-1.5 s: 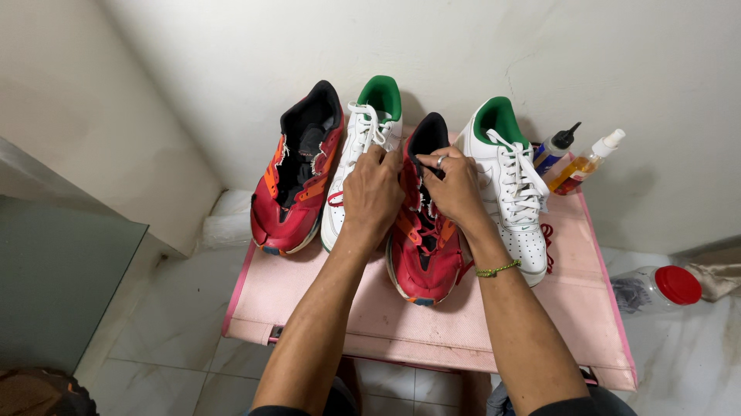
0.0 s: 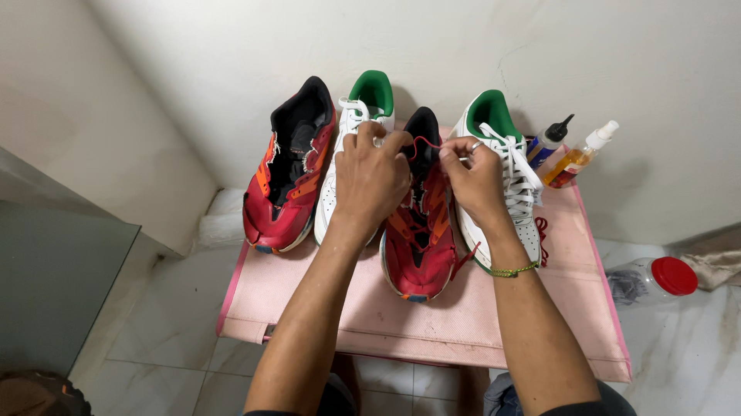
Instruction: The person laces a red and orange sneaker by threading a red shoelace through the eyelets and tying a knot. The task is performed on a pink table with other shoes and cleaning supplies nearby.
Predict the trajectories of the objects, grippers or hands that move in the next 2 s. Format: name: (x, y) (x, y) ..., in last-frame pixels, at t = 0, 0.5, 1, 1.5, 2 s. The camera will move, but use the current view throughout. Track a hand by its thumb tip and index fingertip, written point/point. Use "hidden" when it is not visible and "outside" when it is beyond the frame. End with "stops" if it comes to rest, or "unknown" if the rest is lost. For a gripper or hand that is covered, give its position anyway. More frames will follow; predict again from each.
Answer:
red shoelace: (425, 142) (436, 161) (437, 167) (436, 166) (432, 159)
left hand: (397, 157)/(407, 140) (437, 178)/(445, 165) (436, 178)/(447, 157) (441, 184)/(448, 149) (422, 175)/(423, 166)
right hand: (446, 151)/(443, 149) (437, 182)/(435, 166) (435, 192)/(439, 162) (437, 173)/(442, 162) (440, 170)/(443, 157)

